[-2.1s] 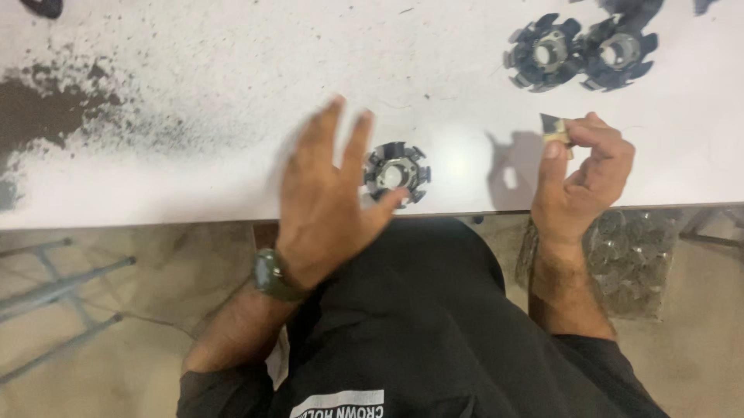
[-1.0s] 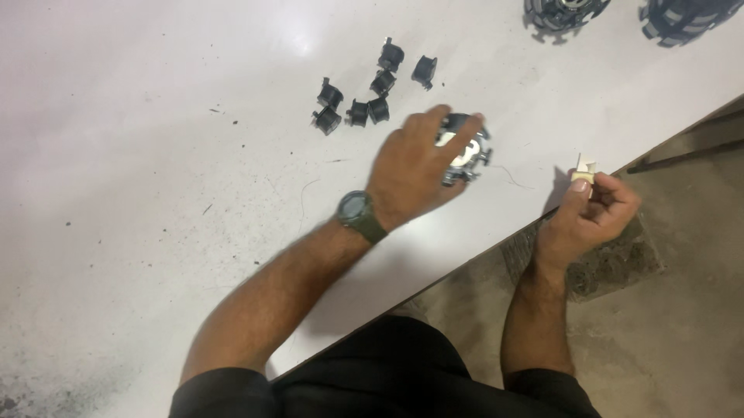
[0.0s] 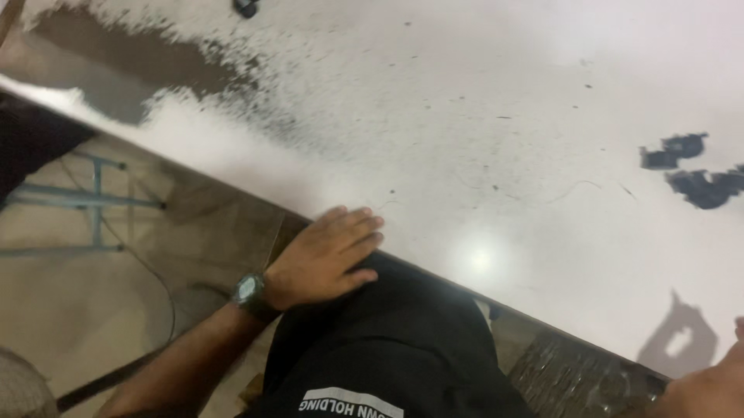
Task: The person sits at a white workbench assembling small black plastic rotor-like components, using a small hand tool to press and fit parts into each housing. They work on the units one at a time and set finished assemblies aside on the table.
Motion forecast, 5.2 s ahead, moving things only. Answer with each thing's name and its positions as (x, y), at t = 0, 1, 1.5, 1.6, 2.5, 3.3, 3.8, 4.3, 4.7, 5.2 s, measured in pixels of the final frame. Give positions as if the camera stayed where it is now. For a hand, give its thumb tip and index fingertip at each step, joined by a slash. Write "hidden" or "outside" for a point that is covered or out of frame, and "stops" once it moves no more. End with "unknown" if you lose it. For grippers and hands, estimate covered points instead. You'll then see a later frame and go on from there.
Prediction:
small blade with yellow taped handle: (670, 359) (415, 231) (530, 242) (542, 248) (606, 255) (482, 233) (473, 229) (482, 243) (485, 250) (495, 271)
small black coil bobbin: hidden hidden hidden hidden (426, 187) (440, 249) (446, 248) (456, 251) (462, 258) (459, 260)
small black coil bobbin: hidden hidden (461, 135) (482, 157) stops
small black coil bobbin: hidden hidden (450, 113) (473, 134) stops
right hand: (711, 316)/(724, 320) (414, 240)/(414, 237) (530, 250)/(537, 245) (548, 256)/(553, 251) (611, 272)/(602, 250) (462, 275)/(474, 243) (439, 267)/(461, 237) (452, 270)/(471, 252) (454, 276)/(475, 260) (469, 286)/(481, 277)

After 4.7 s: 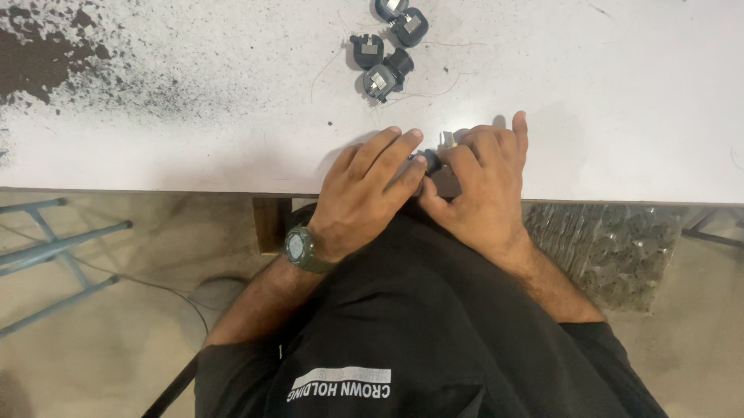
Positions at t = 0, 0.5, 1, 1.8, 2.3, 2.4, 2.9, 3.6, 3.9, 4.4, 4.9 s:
small blade with yellow taped handle: (449, 142) (466, 160) (437, 198) (436, 195) (431, 200) (432, 194) (427, 187) (439, 140) (443, 147) (440, 147) (434, 197)
left hand: (413, 178)/(422, 158) (416, 182)/(409, 166) (411, 181)/(409, 169) (417, 185)/(416, 177) (411, 180)/(407, 178) (411, 180)/(407, 177) (404, 180)/(406, 175) (402, 175)/(394, 172) (394, 176)/(393, 176) (400, 175)/(395, 166) (407, 186)/(399, 181)
right hand: (427, 182)/(441, 156) (444, 187)/(453, 173) (433, 198)/(441, 191) (431, 193)/(437, 188) (432, 201)/(439, 201) (433, 200)/(438, 200) (428, 188)/(429, 191) (421, 182)/(429, 153) (423, 186)/(436, 162) (422, 188)/(430, 162) (431, 200)/(437, 190)

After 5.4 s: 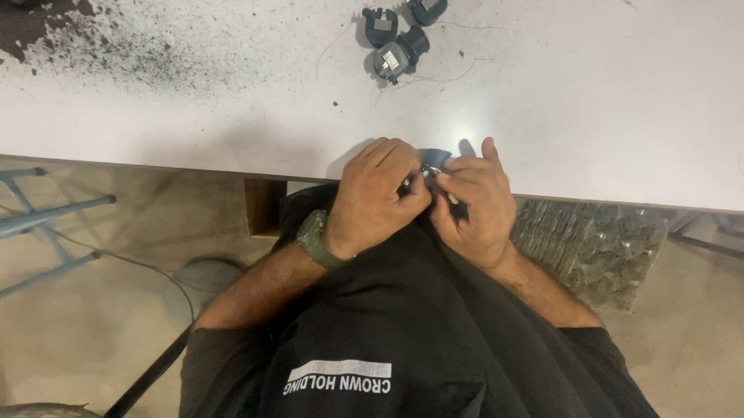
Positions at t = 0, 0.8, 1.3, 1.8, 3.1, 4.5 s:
small blade with yellow taped handle: (443, 186) (502, 121) (465, 125) (459, 137) (438, 190) (449, 140)
small black coil bobbin: (432, 161) (522, 73) stops
small black coil bobbin: (389, 62) (387, 56) (423, 150) (430, 156) (428, 161) (422, 164)
left hand: (416, 178)/(410, 170) (400, 72)/(361, 62) (413, 166)/(418, 142) (413, 175)/(417, 164) (415, 174)/(412, 168) (397, 166)/(402, 158)
right hand: (439, 186)/(444, 180) (503, 145)/(502, 134) (443, 172)/(449, 139) (427, 178)/(449, 151) (434, 187)/(439, 183) (424, 180)/(435, 154)

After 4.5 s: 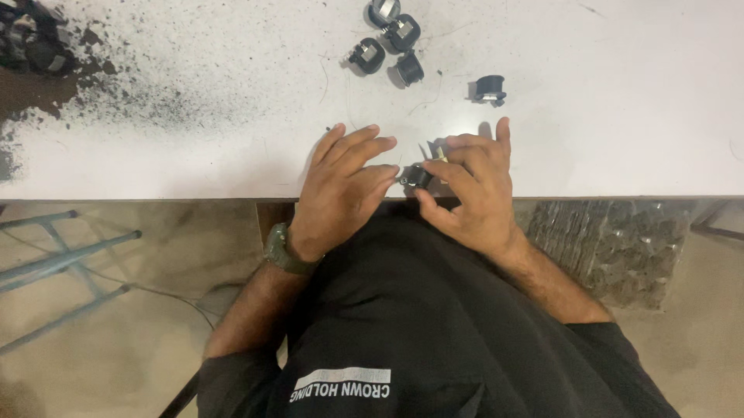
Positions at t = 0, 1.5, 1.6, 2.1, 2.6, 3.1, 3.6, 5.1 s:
small blade with yellow taped handle: (438, 152) (437, 155) (437, 156) (458, 182) (432, 206) (504, 139) (469, 144) (432, 191)
small black coil bobbin: (415, 176) (416, 177) (415, 178) (420, 176) (422, 175) (490, 110) (565, 62) (565, 62)
small black coil bobbin: (407, 70) (407, 70) (407, 70) (407, 70) (407, 70) (407, 70) (398, 146) (416, 165)
left hand: (391, 181)/(395, 172) (398, 182)/(397, 161) (400, 181)/(399, 171) (400, 184)/(396, 179) (405, 184)/(401, 179) (417, 124)/(397, 104) (402, 161)/(402, 132) (404, 185)/(402, 175)
right hand: (419, 191)/(426, 166) (416, 193)/(426, 170) (417, 192)/(426, 171) (437, 197)/(443, 188) (426, 204)/(432, 199) (492, 145)/(505, 136) (475, 168)/(465, 164) (430, 192)/(434, 184)

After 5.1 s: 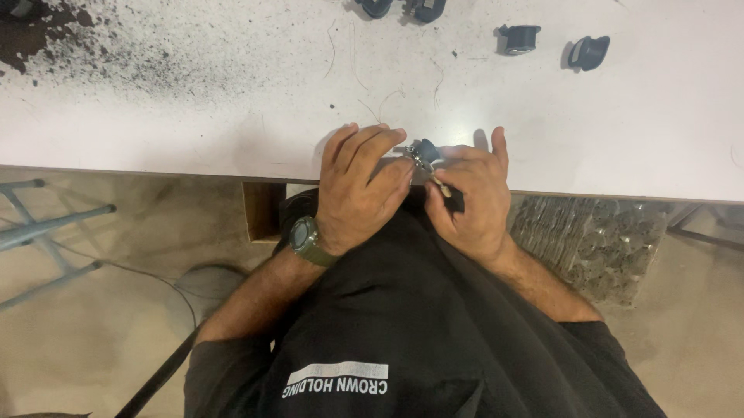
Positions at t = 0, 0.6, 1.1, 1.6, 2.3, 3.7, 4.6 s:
small blade with yellow taped handle: (436, 180) (435, 184) (431, 183) (430, 172) (441, 140) (448, 141) (434, 178)
left hand: (408, 172)/(407, 162) (412, 170)/(412, 164) (407, 166)/(405, 162) (401, 171)/(400, 161) (394, 170)/(393, 161) (399, 167)/(390, 166) (416, 169)/(409, 166)
right hand: (434, 181)/(440, 173) (430, 183)/(436, 176) (430, 185)/(435, 185) (437, 180)/(431, 177) (420, 175)/(435, 154) (427, 180)/(437, 159) (435, 184)/(442, 178)

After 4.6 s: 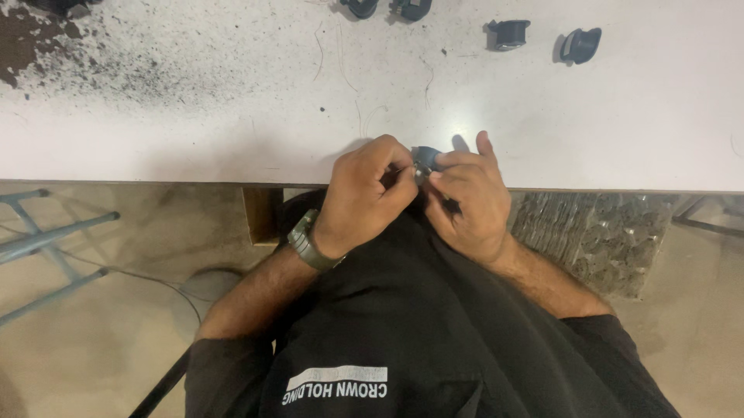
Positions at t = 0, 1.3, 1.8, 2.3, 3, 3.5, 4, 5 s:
small blade with yellow taped handle: (430, 176) (439, 122) (445, 176) (428, 175) (426, 180) (427, 179) (426, 180) (421, 174)
small black coil bobbin: (425, 159) (559, 39) stops
small black coil bobbin: (410, 7) (413, 150) stops
left hand: (410, 169)/(402, 167) (417, 173)/(427, 153) (404, 167)/(402, 156) (403, 172)/(402, 165) stops
right hand: (431, 183)/(437, 177) (427, 168)/(429, 133) (437, 177)/(445, 169) (427, 180)/(430, 173) (427, 185)/(433, 185) (426, 183)/(433, 179) (425, 182)/(430, 179) (424, 174)/(425, 179)

